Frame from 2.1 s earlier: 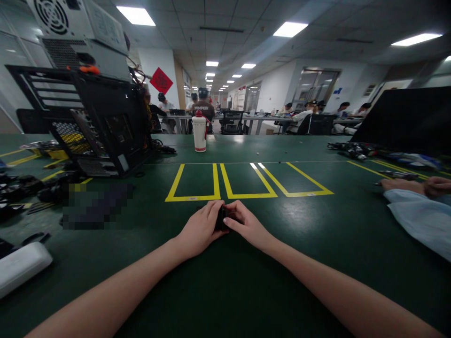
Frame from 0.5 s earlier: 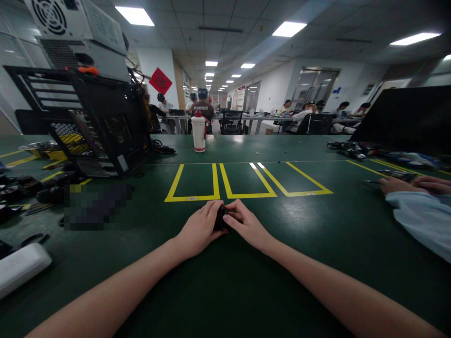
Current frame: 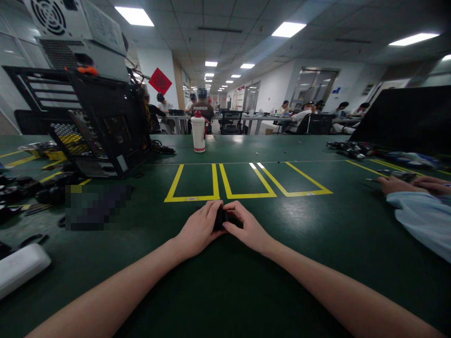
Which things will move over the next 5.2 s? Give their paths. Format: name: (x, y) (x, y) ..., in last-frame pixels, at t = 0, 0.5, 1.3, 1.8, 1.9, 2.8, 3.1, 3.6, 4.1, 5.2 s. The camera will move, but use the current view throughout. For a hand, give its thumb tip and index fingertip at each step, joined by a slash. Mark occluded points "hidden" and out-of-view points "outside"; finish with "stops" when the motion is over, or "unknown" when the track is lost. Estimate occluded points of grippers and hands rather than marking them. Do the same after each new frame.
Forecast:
black computer mouse: (218, 218) (218, 218) (215, 217) (210, 213) (210, 213) hidden hidden hidden (61, 319) (226, 215)
left hand: (223, 230)/(225, 203) (223, 231)/(225, 204) (223, 228)/(222, 202) (219, 219)/(213, 200) (219, 218)/(213, 199) unknown

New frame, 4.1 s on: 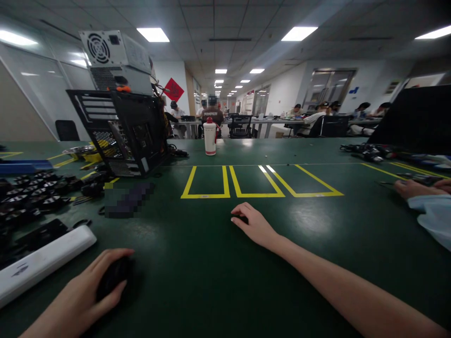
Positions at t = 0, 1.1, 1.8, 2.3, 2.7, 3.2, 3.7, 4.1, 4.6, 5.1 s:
black computer mouse: (114, 275) (236, 209) stops
left hand: (123, 278)/(134, 251) (244, 220)/(243, 195) (243, 221)/(243, 196) (242, 221)/(242, 196) (242, 221)/(243, 196) stops
right hand: (236, 219)/(233, 215) (242, 214)/(239, 201) (241, 215)/(239, 204) (240, 211)/(237, 203) (242, 207)/(239, 202) (241, 211)/(239, 203) (241, 212)/(240, 204) (240, 211)/(238, 201) stops

